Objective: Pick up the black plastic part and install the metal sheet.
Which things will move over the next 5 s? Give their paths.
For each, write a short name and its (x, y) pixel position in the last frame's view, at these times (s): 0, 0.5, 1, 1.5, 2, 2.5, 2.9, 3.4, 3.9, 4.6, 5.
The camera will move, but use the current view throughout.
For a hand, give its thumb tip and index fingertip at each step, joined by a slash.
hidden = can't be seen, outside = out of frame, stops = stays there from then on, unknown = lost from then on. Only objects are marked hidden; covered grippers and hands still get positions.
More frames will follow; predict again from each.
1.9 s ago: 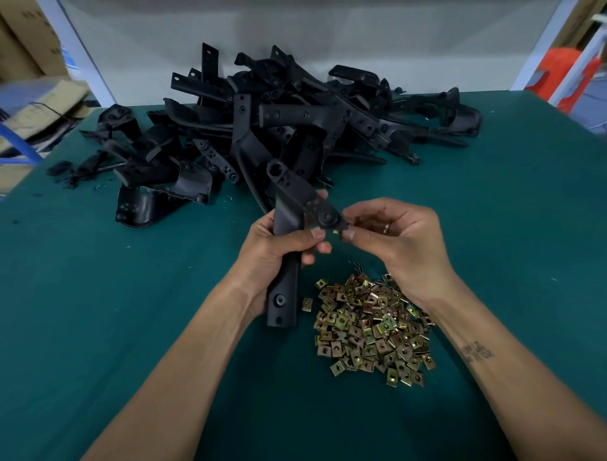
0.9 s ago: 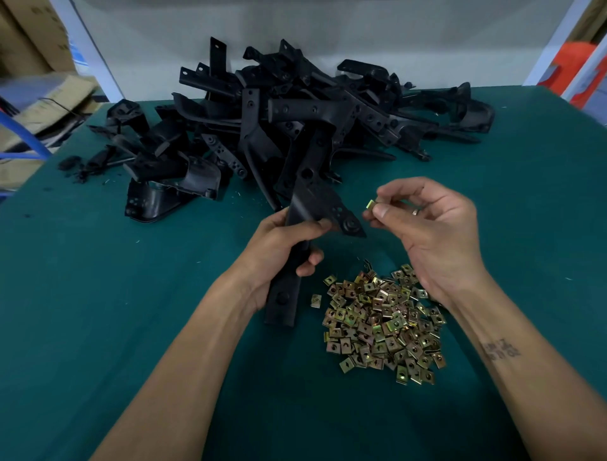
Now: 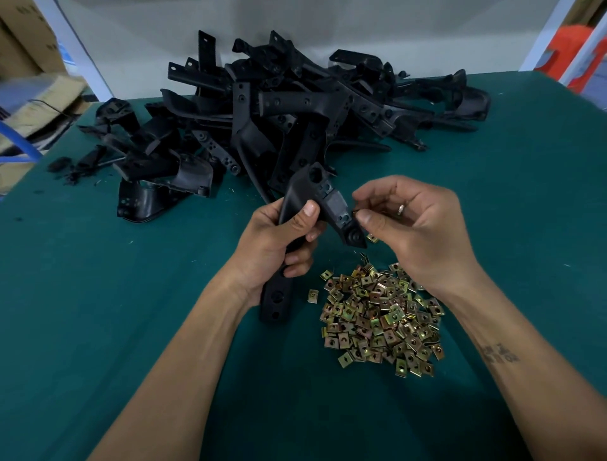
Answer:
black angled plastic bracket: (294, 217) (298, 216) (298, 216) (297, 216) (300, 214) (294, 211) (287, 202) stops
brass metal clip: (357, 214) (359, 212) (360, 217) (356, 216) (358, 218) (352, 213) (345, 191) (343, 194) (343, 195) (340, 195) (339, 198)
left hand: (316, 205)/(318, 220) (321, 206)/(324, 220) (323, 208)/(323, 223) (323, 208)/(313, 227) (326, 209)/(313, 231) (324, 203)/(316, 224) (311, 192)/(316, 213) (311, 193)/(310, 217) (311, 190)/(310, 215) (302, 191)/(307, 216) (303, 193)/(307, 218)
right hand: (354, 218)/(353, 199) (359, 214)/(364, 192) (361, 213)/(367, 190) (352, 215)/(362, 193) (353, 216)/(361, 194) (363, 211)/(360, 192) (339, 213)/(348, 184) (333, 217)/(351, 177) (334, 217)/(348, 176) (342, 206)/(350, 184) (342, 205)/(351, 187)

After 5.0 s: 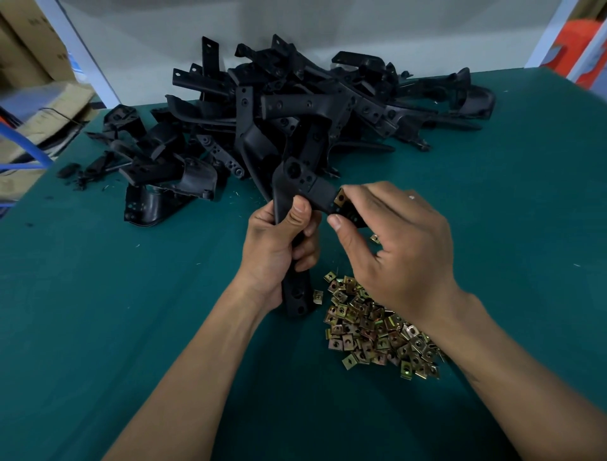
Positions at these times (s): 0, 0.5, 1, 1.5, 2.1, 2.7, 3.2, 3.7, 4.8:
black angled plastic bracket: (287, 204) (285, 204) (285, 207) (290, 205) (286, 205) (305, 223) (315, 227) (318, 227) (325, 230)
brass metal clip: (340, 199) (337, 200) (334, 205) (342, 205) (335, 201) (351, 220) (362, 231) (364, 232) (372, 239)
brass metal clip: (376, 239) (376, 239) (376, 239) (376, 239) (376, 239) (375, 234) (365, 200) (379, 185) (363, 193)
left hand: (304, 194)/(309, 219) (305, 193)/(309, 220) (303, 193)/(308, 221) (309, 195)/(308, 222) (307, 193)/(296, 222) (317, 200)/(307, 229) (326, 206)/(330, 224) (328, 206)/(322, 230) (336, 210)/(348, 223)
right hand: (343, 206)/(352, 187) (341, 204)/(350, 193) (339, 205)/(345, 198) (336, 212)/(348, 203) (375, 196)/(368, 178) (369, 219)/(371, 217) (370, 206)/(363, 191) (385, 187)/(372, 182) (368, 200)/(372, 185)

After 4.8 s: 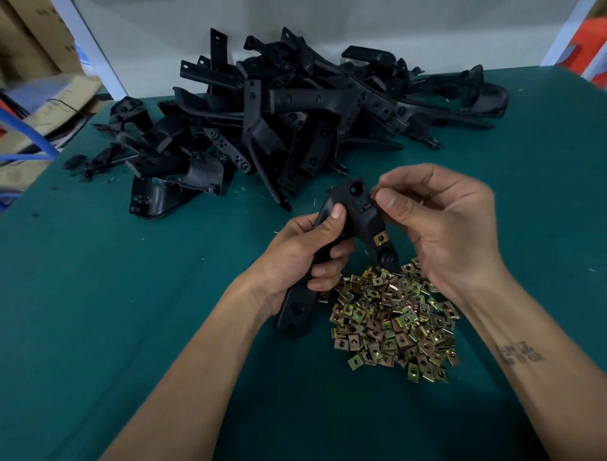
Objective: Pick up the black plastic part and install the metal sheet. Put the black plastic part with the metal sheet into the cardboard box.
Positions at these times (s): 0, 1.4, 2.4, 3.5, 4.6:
black angled plastic bracket: (333, 228) (335, 231) (316, 218) (375, 214) hidden
brass metal clip: (381, 239) (383, 242) (366, 223) (418, 169) hidden
brass metal clip: (375, 191) (376, 203) (346, 193) (388, 151) hidden
left hand: (346, 209)/(356, 222) (349, 213)/(356, 235) (330, 198)/(339, 222) (355, 191)/(376, 180) outside
right hand: (380, 199)/(384, 184) (376, 200)/(388, 176) (405, 172)/(367, 173) (388, 282)/(388, 243) outside

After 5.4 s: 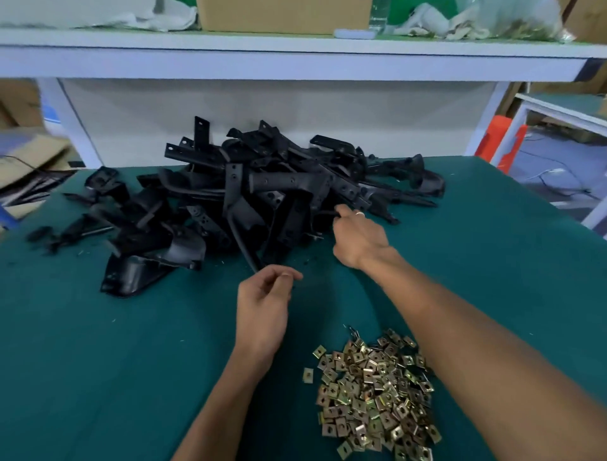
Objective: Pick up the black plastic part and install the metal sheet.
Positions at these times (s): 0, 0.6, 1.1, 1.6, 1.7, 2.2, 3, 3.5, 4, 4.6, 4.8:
black angled plastic bracket: (302, 183) (297, 225) (255, 261) (275, 268) (277, 269) (282, 272) (300, 276) (295, 272) (304, 285) stops
brass metal clip: hidden hidden hidden hidden hidden (349, 321) (336, 288) (344, 287) (358, 271) (358, 277) (356, 278)
left hand: (285, 275)/(300, 280) (294, 254)/(303, 250) (252, 254)/(262, 260) (280, 264)/(283, 278) (283, 265)/(285, 278) (289, 269)/(290, 279) (334, 297)/(332, 292) (329, 295)/(328, 295) (312, 276)/(333, 298) stops
right hand: (346, 242)/(344, 239) (298, 234)/(319, 260) (355, 293)/(355, 297) (361, 326)/(357, 327) (350, 335)/(346, 325) (344, 322)/(346, 321) (343, 287)/(353, 278) (344, 284)/(353, 278) (364, 274)/(367, 258) (358, 288)/(366, 260) (355, 285)/(365, 252)

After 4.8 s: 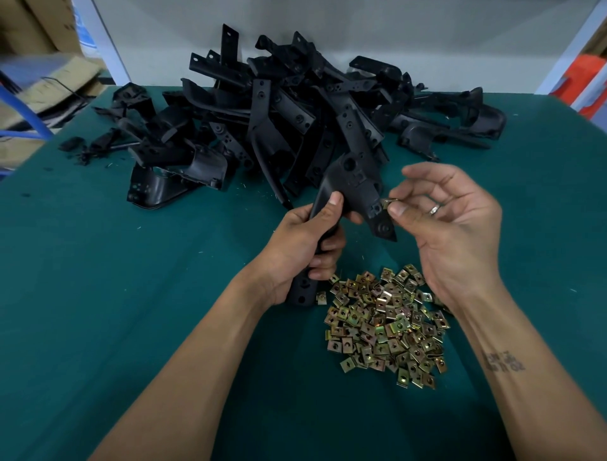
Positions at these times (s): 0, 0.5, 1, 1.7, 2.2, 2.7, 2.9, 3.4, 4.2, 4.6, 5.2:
black angled plastic bracket: (327, 204) (330, 204) (314, 201) (296, 190) (307, 197) (334, 214) (337, 215) (343, 218) (323, 199) (327, 191) (331, 191)
brass metal clip: (387, 202) (383, 203) (359, 201) (337, 178) (354, 193) (381, 226) (384, 228) (391, 236) (363, 239) (367, 233) (368, 232)
brass metal clip: hidden hidden (336, 279) (327, 271) (393, 195) (395, 186) (392, 191) (406, 195) (382, 194) (383, 193) (377, 194)
left hand: (341, 194)/(358, 224) (348, 200)/(358, 224) (335, 194)/(337, 224) (310, 178)/(323, 206) (326, 187)/(336, 217) (351, 209)/(359, 240) (353, 211)/(359, 242) (357, 212)/(366, 245) (335, 198)/(334, 205) (339, 189)/(347, 205) (344, 187)/(343, 206)
right hand: (385, 211)/(403, 173) (384, 200)/(408, 161) (397, 194)/(385, 176) (319, 270)/(323, 266) (389, 203)/(385, 184) (395, 198)/(392, 180) (393, 198)/(399, 183) (414, 176)/(408, 197) (385, 202)/(386, 190) (385, 200)/(383, 188) (377, 197)/(382, 188)

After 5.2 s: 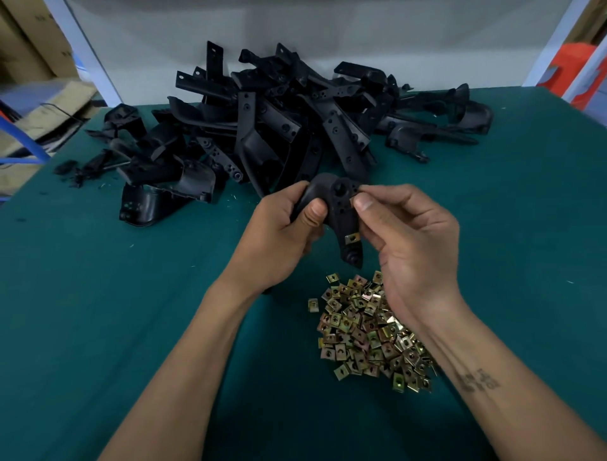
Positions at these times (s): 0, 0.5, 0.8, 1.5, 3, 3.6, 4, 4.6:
black angled plastic bracket: (313, 200) (315, 198) (313, 196) (315, 197) (308, 196) (303, 214) (329, 250) (330, 267)
brass metal clip: (353, 238) hidden hidden hidden hidden (344, 213) (367, 269) (363, 289)
brass metal clip: (354, 201) (359, 203) (351, 205) (354, 207) (345, 202) (321, 183) (361, 226) (366, 243)
left hand: (324, 195)/(328, 213) (330, 193)/(311, 218) (326, 194)/(312, 217) (327, 196)/(312, 219) (324, 193)/(305, 218) (310, 192)/(325, 221) (346, 227)/(344, 260) (347, 250)/(353, 279)
right hand: (357, 203)/(361, 194) (331, 225)/(358, 207) (331, 226)/(353, 210) (333, 225)/(357, 208) (336, 210)/(351, 192) (341, 214)/(340, 235) (354, 223)/(365, 251) (357, 240)/(383, 268)

